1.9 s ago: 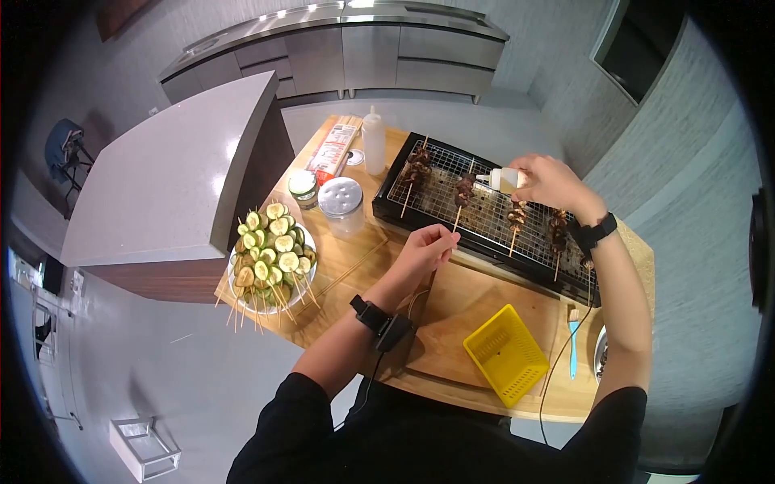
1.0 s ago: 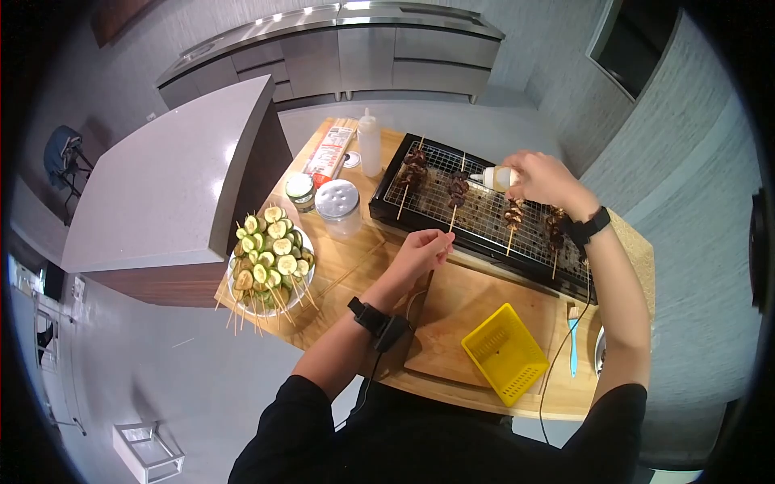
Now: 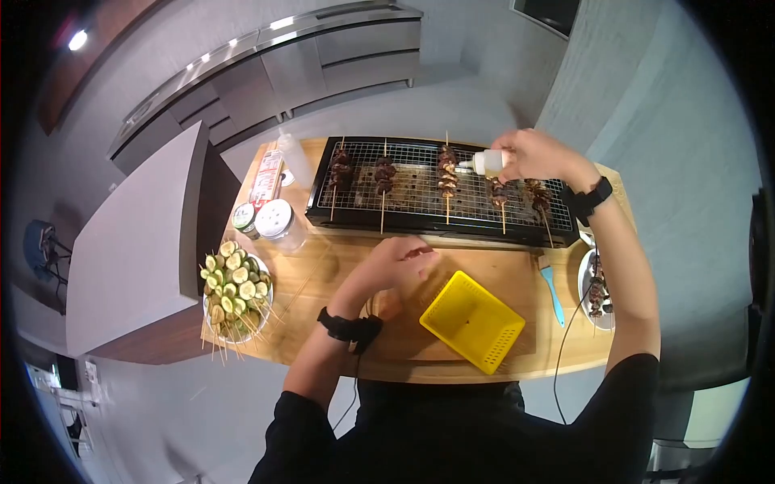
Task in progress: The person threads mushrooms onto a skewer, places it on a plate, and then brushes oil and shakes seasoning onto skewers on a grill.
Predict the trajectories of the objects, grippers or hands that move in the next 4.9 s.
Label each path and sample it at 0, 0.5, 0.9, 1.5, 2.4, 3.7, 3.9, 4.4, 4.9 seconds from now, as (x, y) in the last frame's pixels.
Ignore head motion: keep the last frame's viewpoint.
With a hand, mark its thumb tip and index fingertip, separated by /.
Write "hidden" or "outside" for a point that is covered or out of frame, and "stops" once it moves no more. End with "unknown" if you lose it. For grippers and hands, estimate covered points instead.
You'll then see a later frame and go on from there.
squeeze bottle of yellow oil: (492, 162) (491, 161) (484, 159) (486, 148) (495, 159) (487, 181) (491, 183) (535, 185) (539, 164)
left hand: (434, 256)/(430, 261) (457, 225)/(455, 232) (449, 220)/(442, 227) (458, 208)/(438, 214) (441, 209)/(444, 228) (444, 214)/(448, 232) (447, 216)/(446, 241) (494, 242)/(491, 253) (502, 242)/(511, 235)
right hand: (505, 179)/(498, 158) (504, 177)/(499, 158) (497, 173)/(490, 153) (495, 163)/(493, 143) (504, 177)/(500, 154) (501, 198)/(493, 177) (507, 201)/(498, 178) (546, 203)/(539, 181) (549, 182)/(548, 161)

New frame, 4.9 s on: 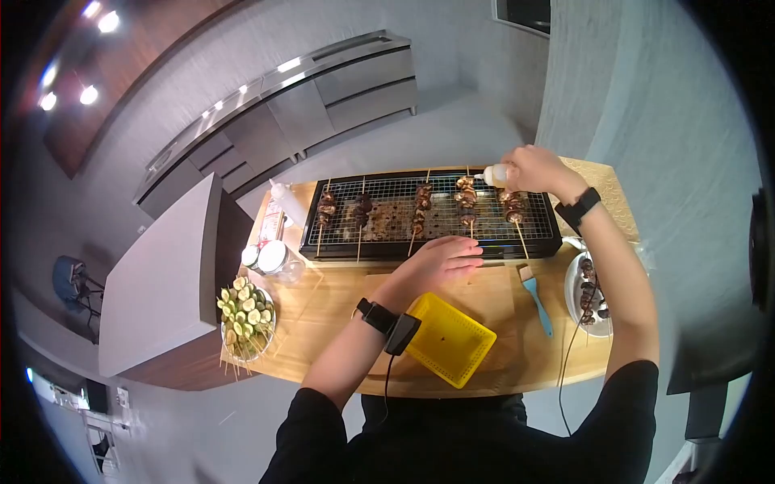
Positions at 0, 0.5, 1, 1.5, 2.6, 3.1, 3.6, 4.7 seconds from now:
squeeze bottle of yellow oil: (500, 175) (520, 177) (526, 185) (505, 193) (538, 203) (549, 196) (549, 198) (540, 193)
left hand: (466, 259)/(477, 251) (471, 233)/(475, 231) (477, 234)/(479, 232) (475, 246)/(479, 243) (515, 277)/(521, 273) (528, 247)/(532, 247) (528, 243)/(531, 242) (518, 257)/(525, 255)
right hand: (513, 192)/(510, 170) (530, 193)/(524, 173) (538, 201)/(532, 179) (521, 208)/(513, 188) (553, 222)/(544, 199) (563, 209)/(557, 192) (564, 214)/(555, 192) (552, 208)/(548, 188)

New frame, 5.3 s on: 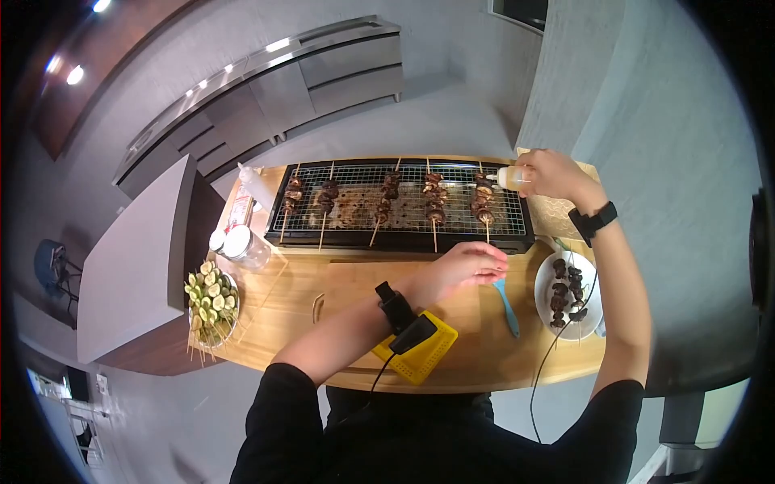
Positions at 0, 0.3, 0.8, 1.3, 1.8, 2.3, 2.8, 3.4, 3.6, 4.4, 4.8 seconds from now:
squeeze bottle of yellow oil: (515, 178) (515, 215) (468, 194) (258, 182) (256, 204) (251, 215) (244, 216) stops
blue basting brush: (505, 301) (505, 301) (505, 301) (505, 301) (505, 301) (505, 301) (505, 301) (499, 287) (518, 292) (426, 129) (360, 105)
left hand: (499, 261)/(505, 261) (491, 276)/(499, 275) (323, 243)/(330, 251) (257, 249)/(267, 266) (258, 248)/(267, 265) (258, 249)/(269, 265) (267, 252)/(273, 268) (269, 254)/(277, 273) (276, 256)/(280, 274) (275, 244)/(281, 264) (274, 242)/(282, 265)
right hand: (529, 193)/(524, 174) (529, 230)/(519, 207) (463, 221)/(448, 180) (232, 193)/(233, 172) (232, 213)/(239, 197) (240, 219)/(243, 191) (471, 317)/(479, 309) (493, 323)/(501, 318) (502, 329)/(504, 329) (399, 220)/(390, 184) (340, 182)/(325, 149)

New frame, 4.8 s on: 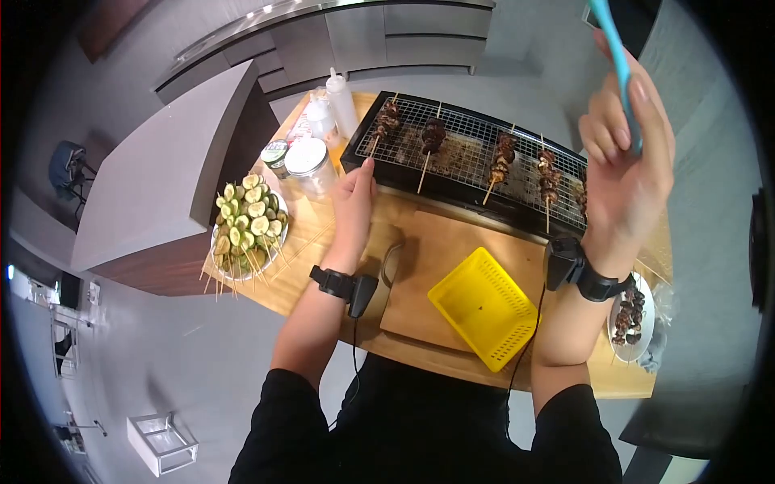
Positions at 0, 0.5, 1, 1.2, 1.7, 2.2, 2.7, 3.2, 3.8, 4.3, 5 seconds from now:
blue basting brush: (609, 27) (473, 7) (424, 85) (404, 107) (397, 105) (405, 99) (403, 97) (396, 98) (410, 95) (407, 96) (401, 105)
left hand: (368, 160)/(370, 194) (372, 162)/(379, 190) (370, 160)/(377, 179) (364, 157)/(371, 175) (369, 160)/(375, 176) (371, 160)/(377, 176) stops
right hand: (639, 84)/(600, 40) (544, 30)/(514, 23) (431, 85)/(425, 87) (412, 106)/(406, 105) (403, 104)/(402, 105) (412, 98)/(411, 98) (410, 97)/(408, 98) (404, 100)/(401, 102) (418, 93)/(416, 94) (416, 93)/(413, 97) (411, 102)/(408, 105)

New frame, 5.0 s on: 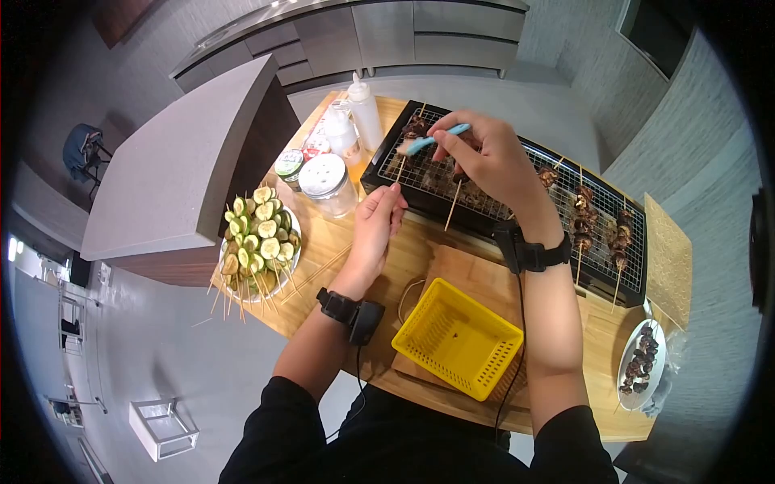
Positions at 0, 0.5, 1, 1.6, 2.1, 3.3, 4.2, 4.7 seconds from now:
blue basting brush: (430, 139) (432, 139) (436, 132) (455, 119) (464, 109) (435, 142) (447, 111) (447, 101)
mushroom skewer: (412, 138) (413, 138) (413, 138) (423, 137) (441, 142) (413, 134) stops
right hand: (442, 137)/(437, 137) (442, 139)/(437, 138) (447, 131)/(442, 130) (468, 114)/(462, 113) (483, 104)/(475, 103) (450, 133)/(441, 129) (461, 117)/(455, 113) (463, 93)/(454, 93)

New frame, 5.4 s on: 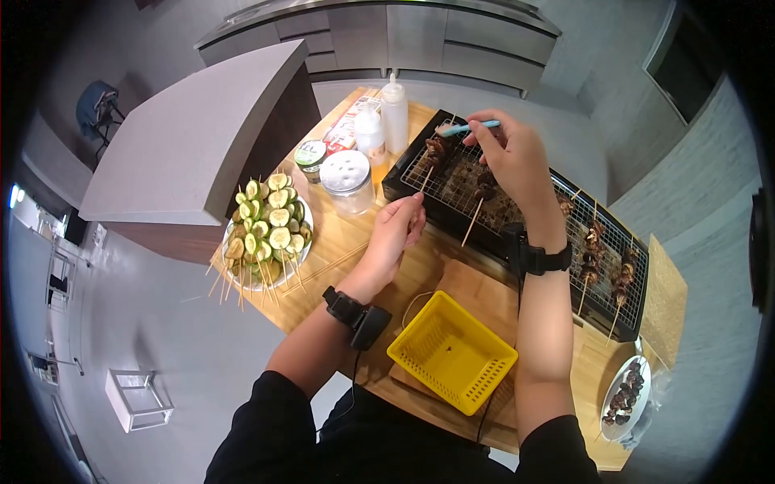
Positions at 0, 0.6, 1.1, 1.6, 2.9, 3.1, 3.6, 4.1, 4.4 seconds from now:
blue basting brush: (465, 127) (482, 121) (480, 125) (477, 124) (483, 128) (482, 131) (482, 130) (482, 126) (484, 123)
mushroom skewer: (437, 149) (446, 145) (449, 147) (446, 148) (452, 149) stops
left hand: (418, 194)/(416, 217) (424, 195)/(421, 218) (430, 197)/(433, 220) stops
right hand: (476, 124)/(473, 122) (494, 119)/(490, 118) (493, 119)/(489, 119) (492, 116)/(490, 120) (499, 116)/(495, 122) stops

